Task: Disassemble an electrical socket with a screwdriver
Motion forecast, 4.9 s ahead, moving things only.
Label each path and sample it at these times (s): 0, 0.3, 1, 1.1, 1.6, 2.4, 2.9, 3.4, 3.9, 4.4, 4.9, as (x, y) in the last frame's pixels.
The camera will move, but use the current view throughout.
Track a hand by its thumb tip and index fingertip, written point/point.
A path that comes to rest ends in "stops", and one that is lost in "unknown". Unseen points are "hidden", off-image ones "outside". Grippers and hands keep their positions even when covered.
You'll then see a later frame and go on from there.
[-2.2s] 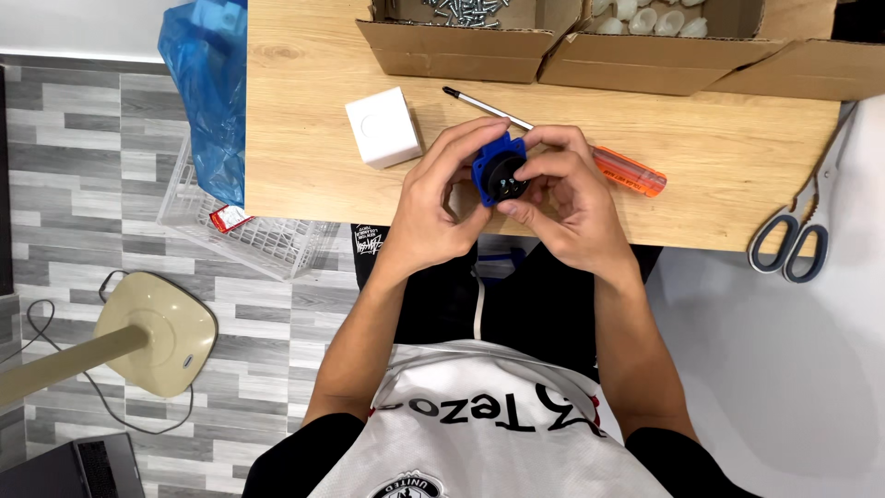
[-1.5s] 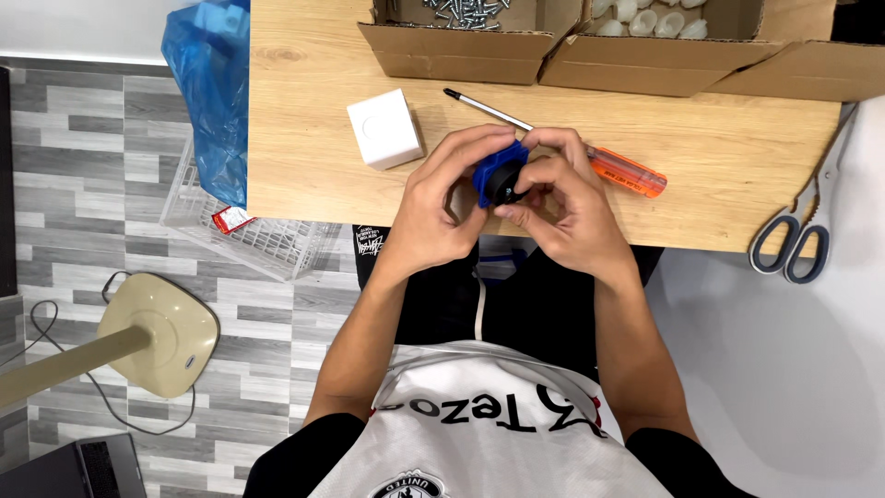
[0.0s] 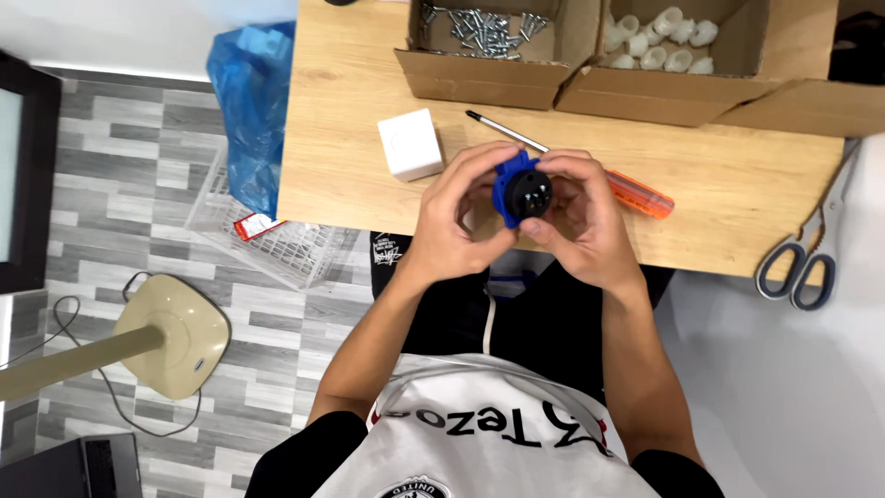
blue socket cover with black core: (521, 190) (499, 141) hidden hidden hidden hidden hidden hidden hidden hidden hidden
white plastic socket housing: (411, 144) (411, 144) (411, 144) (411, 144) (430, 154) (452, 169) (453, 176) (460, 171) (462, 162) (460, 175) (454, 180)
left hand: (527, 225)/(513, 150) (513, 182)/(474, 94) outside (449, 20)/outside (442, 177)/(418, 95) (461, 201)/(435, 122) (475, 215)/(447, 148) (466, 209)/(433, 154) (486, 198)/(443, 135) (483, 208)/(459, 147) (468, 213)/(467, 159)
right hand: (523, 221)/(544, 164) (530, 217)/(538, 164) (522, 215)/(519, 185) (521, 213)/(518, 185) (512, 201)/(509, 174) (479, 212)/(476, 191) (496, 193)/(490, 169) (500, 190)/(503, 154) (498, 191)/(508, 151) (494, 197)/(502, 161) (482, 208)/(481, 179)

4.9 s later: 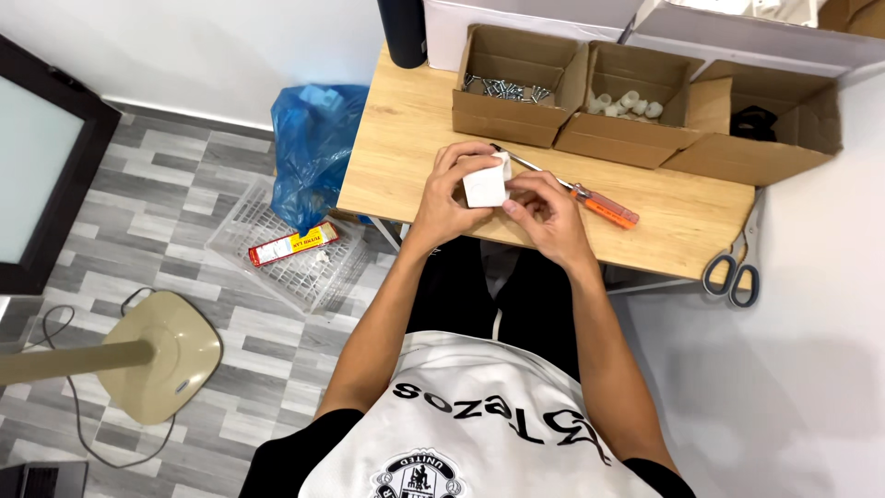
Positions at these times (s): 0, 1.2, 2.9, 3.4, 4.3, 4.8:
left hand: (494, 206)/(501, 160) (505, 190)/(479, 142) (487, 241)/(485, 240) (360, 224)/(367, 231) (401, 177)/(400, 184) (385, 170)/(385, 173)
right hand: (505, 204)/(506, 184) (528, 193)/(528, 153) unknown

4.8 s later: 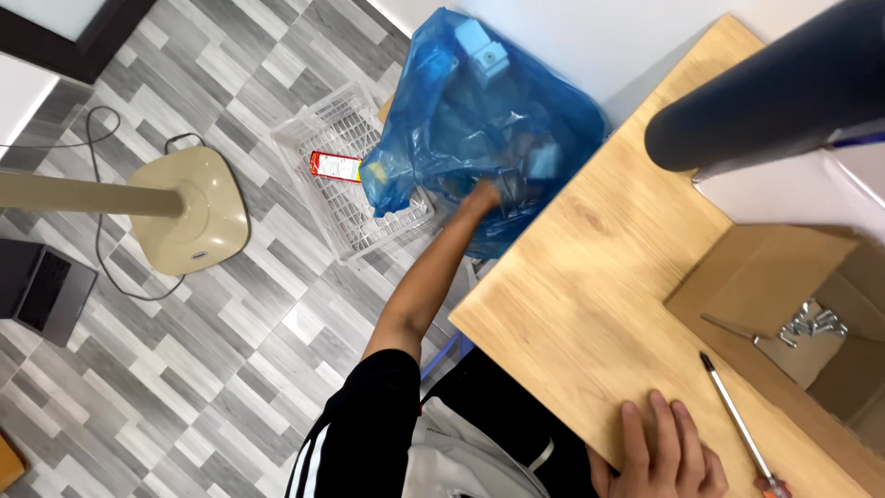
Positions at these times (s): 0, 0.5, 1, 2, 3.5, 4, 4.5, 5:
white electrical socket with blue lid: hidden (410, 243) (469, 444) outside outside outside outside outside
orange-handled screwdriver: (765, 473) (765, 473) (765, 473) (765, 473) (765, 473) (765, 473) (765, 473) (763, 492)
small white plastic cable gland: hidden hidden (452, 433) outside outside outside hidden hidden
left hand: (510, 187)/(507, 189) (435, 259)/(403, 223) (496, 483)/(475, 410) outside outside outside outside outside
right hand: (584, 453)/(629, 407) (584, 462)/(626, 432) outside outside outside outside outside outside

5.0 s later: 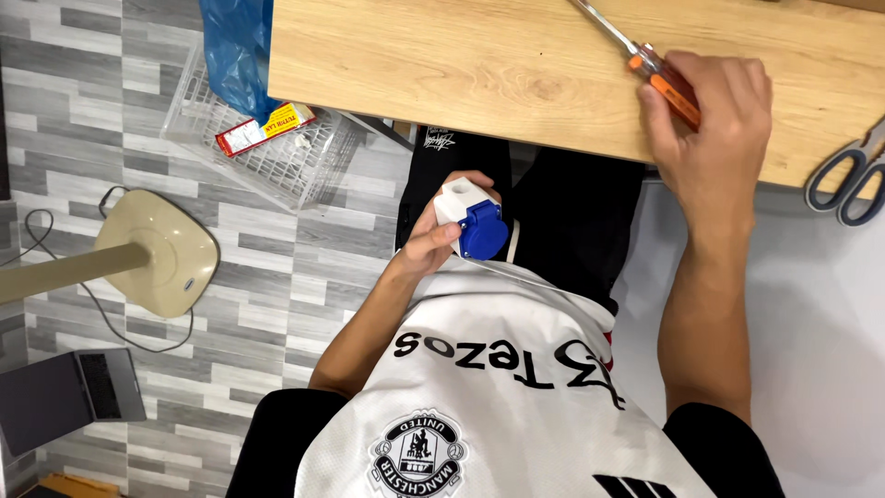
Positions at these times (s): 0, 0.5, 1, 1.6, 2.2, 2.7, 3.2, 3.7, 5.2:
white electrical socket with blue lid: (472, 219) (454, 208) (446, 198) (449, 197) (454, 200) stops
orange-handled screwdriver: (636, 53) (602, 246) (584, 275) (580, 276) (582, 276) (586, 275) (583, 272) (584, 265) (586, 260)
left hand: (456, 232)/(486, 181) (448, 222)/(461, 171) (447, 217)/(447, 161) (458, 222)/(448, 160) (471, 227)/(453, 163) (475, 229)/(460, 164) (488, 233)/(461, 167) (485, 228)/(460, 166) (489, 225)/(463, 167)
right hand: (647, 83)/(668, 65) (633, 275)/(641, 253) (618, 302)/(623, 284) (612, 300)/(616, 280) (620, 302)/(611, 279) (609, 301)/(618, 284) (620, 293)/(607, 271) (619, 291)/(617, 266) (624, 289)/(629, 261)

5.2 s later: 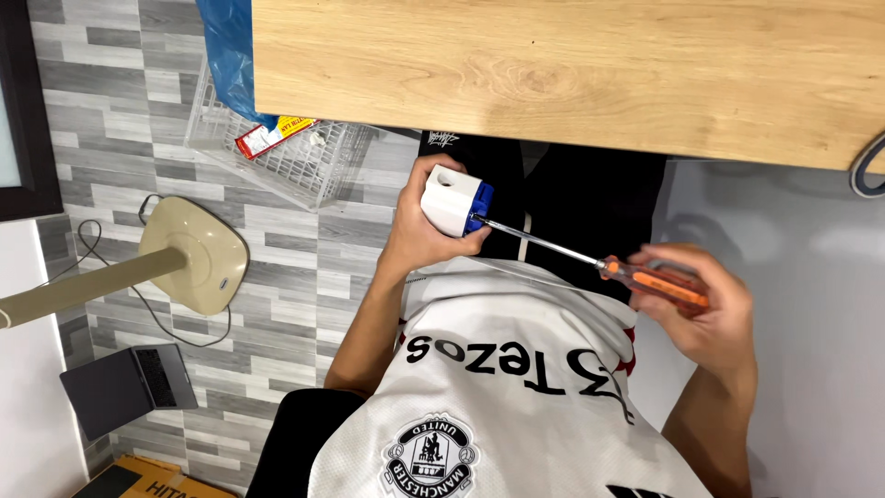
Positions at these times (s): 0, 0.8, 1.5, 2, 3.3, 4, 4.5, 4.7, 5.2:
right hand: (637, 291)/(642, 261) (637, 290)/(648, 256) (636, 293)/(653, 274) (635, 291)/(640, 265) (655, 274)/(629, 270) (669, 269)/(648, 243) (646, 294)/(665, 269) (667, 277)/(637, 258) (658, 280)/(648, 247)

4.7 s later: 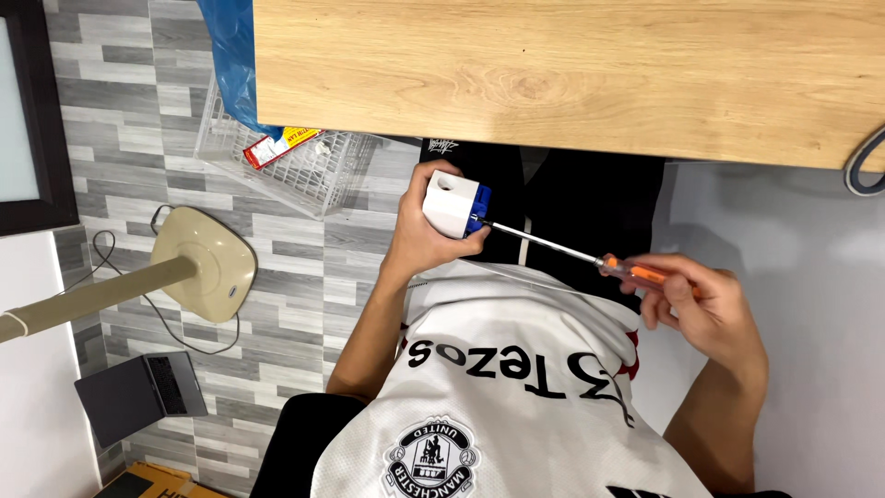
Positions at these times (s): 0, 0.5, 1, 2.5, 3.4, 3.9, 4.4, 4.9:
white electrical socket with blue lid: (456, 205) (460, 206) (459, 206) (483, 229) (439, 11) (444, 146) (456, 162) (457, 162)
orange-handled screwdriver: (596, 260) (598, 261) (600, 257) (634, 212) (654, 225) (636, 226) (626, 235) (624, 233)
small metal screw: (474, 217) (478, 217) (478, 218) (511, 146) hidden hidden hidden hidden
left hand: (486, 232)/(456, 174) (489, 233)/(458, 175) (488, 233)/(458, 176) (501, 290)/(512, 150) (482, 82)/outside (480, 197)/(424, 59) (493, 203)/(448, 95) (492, 199)/(451, 104)
right hand: (664, 278)/(634, 260) (656, 281)/(645, 249) (655, 282)/(650, 251) (693, 245)/(689, 226) (705, 258)/(698, 241) (694, 262)/(694, 241) (684, 270)/(684, 250) (687, 265)/(678, 244)

